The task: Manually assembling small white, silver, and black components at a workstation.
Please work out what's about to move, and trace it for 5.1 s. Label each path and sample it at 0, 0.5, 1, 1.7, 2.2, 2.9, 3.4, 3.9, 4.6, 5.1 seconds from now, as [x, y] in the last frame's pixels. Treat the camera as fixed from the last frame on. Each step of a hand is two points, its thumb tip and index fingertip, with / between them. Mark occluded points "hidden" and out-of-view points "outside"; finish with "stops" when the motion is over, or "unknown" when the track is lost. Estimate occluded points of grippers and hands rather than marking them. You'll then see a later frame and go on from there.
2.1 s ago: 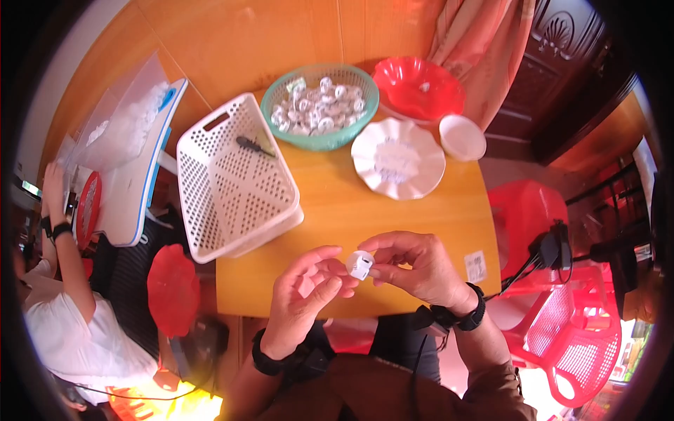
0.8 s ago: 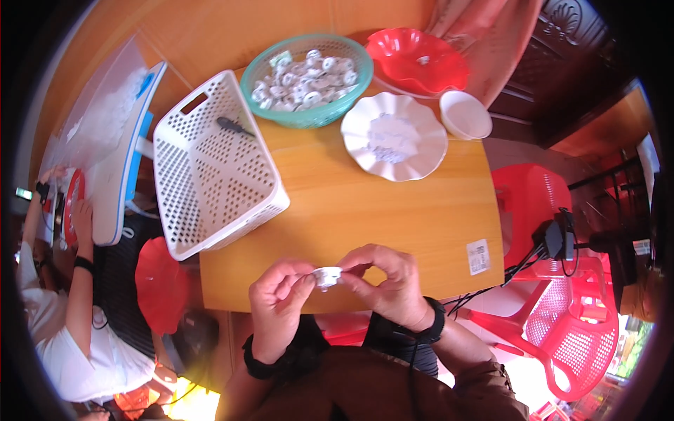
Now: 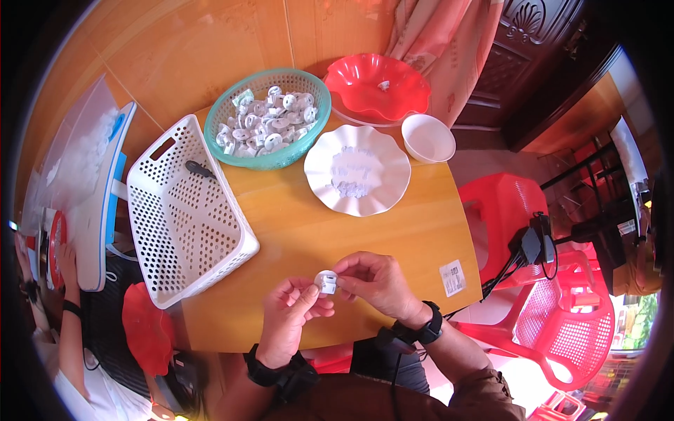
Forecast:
small round white plastic component: [326, 282] [416, 213] [438, 147] [371, 97] stops
small round white plastic component: hidden hidden hidden hidden hidden hidden hidden [301, 326] [319, 351] [312, 347]
left hand: [312, 287]/[315, 284] [299, 298]/[299, 289] [296, 304]/[296, 298] [297, 309]/[298, 304] [284, 314]/[287, 309] [286, 320]/[288, 315] [274, 317]/[276, 313] [277, 331]/[292, 306] [309, 359]/[304, 339] [305, 349]/[302, 337]
right hand: [339, 280]/[334, 271] [425, 216]/[428, 210] [449, 157]/[450, 145] [405, 100]/[408, 99] [377, 220]/[376, 212] [315, 140]/[309, 125] [296, 131]/[298, 134] [344, 341]/[320, 330] [321, 370]/[322, 336] [321, 353]/[315, 337]

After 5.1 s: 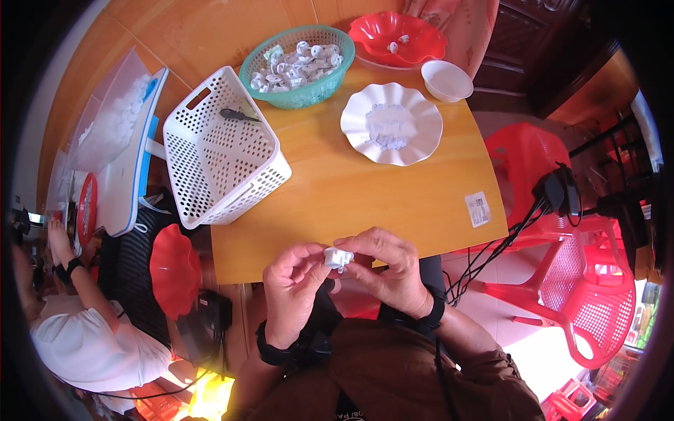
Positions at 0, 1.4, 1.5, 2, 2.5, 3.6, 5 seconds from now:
small round white plastic component: [337, 258] [345, 250] [341, 246] [341, 245] [335, 246] hidden [328, 229]
white scalloped plate of tiny parts: [391, 124] [391, 124] [391, 124] [391, 124] [391, 124] [390, 121] [395, 147]
left hand: [329, 261]/[327, 249] [335, 251]/[340, 245] [334, 247]/[339, 241] [324, 238]/[341, 222] [330, 259]/[334, 228] unknown
right hand: [345, 266]/[340, 243] [348, 267]/[343, 240] [348, 259]/[345, 235] [349, 253]/[344, 233] [357, 249]/[353, 220] [415, 171]/[414, 167] [418, 138]/[417, 133]

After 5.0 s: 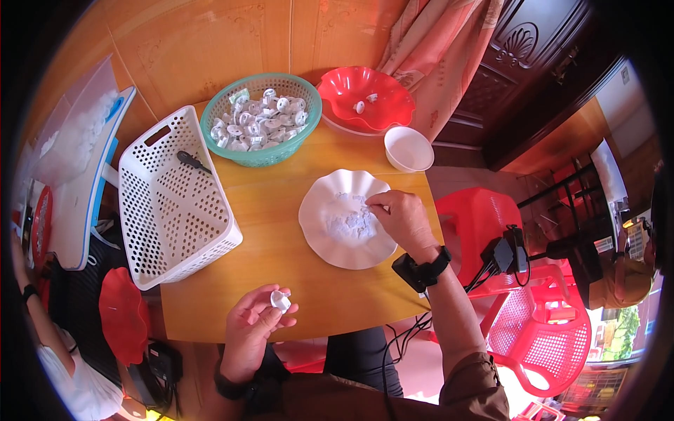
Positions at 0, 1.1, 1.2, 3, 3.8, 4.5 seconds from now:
small round white plastic component: [280, 301] [284, 288] [286, 288] [322, 322] [319, 327] [304, 316]
left hand: [277, 307]/[277, 286] [267, 285]/[288, 275] [268, 285]/[289, 276] [301, 319]/[329, 323] [310, 334]/[318, 314] [290, 322]/[303, 304]
right hand: [374, 208]/[373, 203] [369, 224]/[362, 219] [369, 224]/[361, 220] [321, 324]/[322, 307] [324, 332]/[328, 320] [346, 300]/[342, 288]

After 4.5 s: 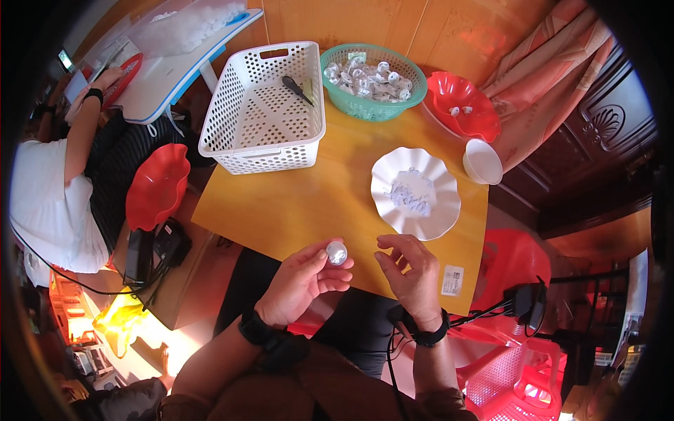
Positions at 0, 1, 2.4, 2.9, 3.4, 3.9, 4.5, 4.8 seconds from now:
small round white plastic component: [336, 253] [331, 241] [326, 240] [342, 242] [362, 254] [358, 251] stops
left hand: [322, 250]/[341, 243] [323, 240]/[336, 233] [319, 242]/[330, 231] [333, 240]/[347, 232] [359, 250]/[371, 242] [355, 248]/[364, 240] stops
right hand: [381, 256]/[384, 241] [438, 249]/[444, 235] [429, 237]/[434, 221] [412, 256]/[417, 238] [363, 275]/[372, 247] [358, 264]/[362, 242] stops

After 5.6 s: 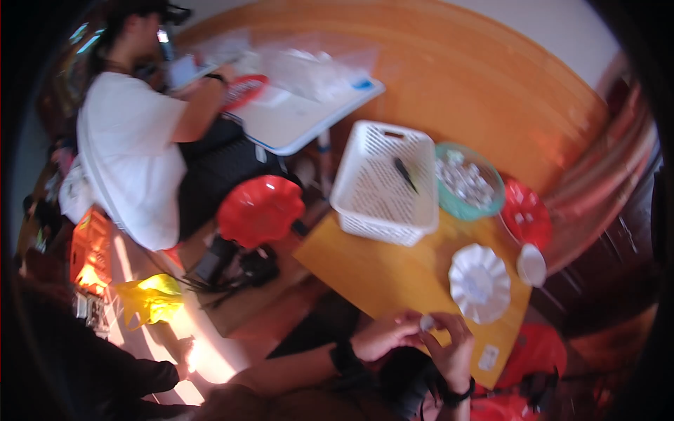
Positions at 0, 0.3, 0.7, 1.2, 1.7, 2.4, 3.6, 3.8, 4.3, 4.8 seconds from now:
small round white plastic component: [427, 322] [421, 322] [420, 322] [421, 323] [421, 322] [429, 322] [411, 298] [407, 296] [411, 308] [402, 319]
left hand: [418, 319]/[428, 319] [414, 317]/[422, 321] [413, 315]/[422, 315] [415, 322]/[427, 313] [415, 318]/[428, 314] [421, 320]/[432, 314] [401, 297]/[413, 289] [396, 293]/[410, 288] [398, 307]/[412, 298] [393, 314]/[406, 309]
right hand: [422, 332]/[433, 317] [419, 332]/[430, 314] [419, 332]/[432, 314] [416, 332]/[431, 317] [416, 331]/[431, 317] [424, 330]/[437, 317] [458, 314]/[471, 303] [454, 309]/[466, 298] [456, 319]/[468, 307] [482, 318]/[486, 310]

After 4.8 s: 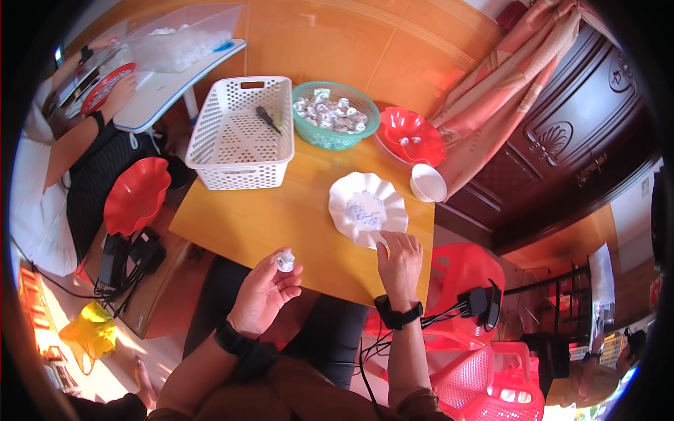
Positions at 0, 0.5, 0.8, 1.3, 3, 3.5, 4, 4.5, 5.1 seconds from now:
small round white plastic component: [285, 262] [307, 247] [308, 239] [304, 239] [313, 246] [296, 238] [288, 235] [291, 229] hidden
left hand: [272, 258]/[289, 251] [294, 241]/[310, 238] [295, 231]/[312, 229] [292, 234]/[311, 227] [313, 256]/[314, 234] [287, 232]/[301, 224] [280, 234]/[295, 223] [281, 228]/[297, 217] [298, 226]/[308, 222]
right hand: [384, 245]/[386, 236] [368, 225]/[369, 218] [372, 225]/[373, 222] [379, 228]/[379, 224] [387, 238]/[388, 235] [377, 239]/[378, 233] [366, 238]/[367, 232] [362, 234]/[362, 228] [343, 240]/[354, 236]

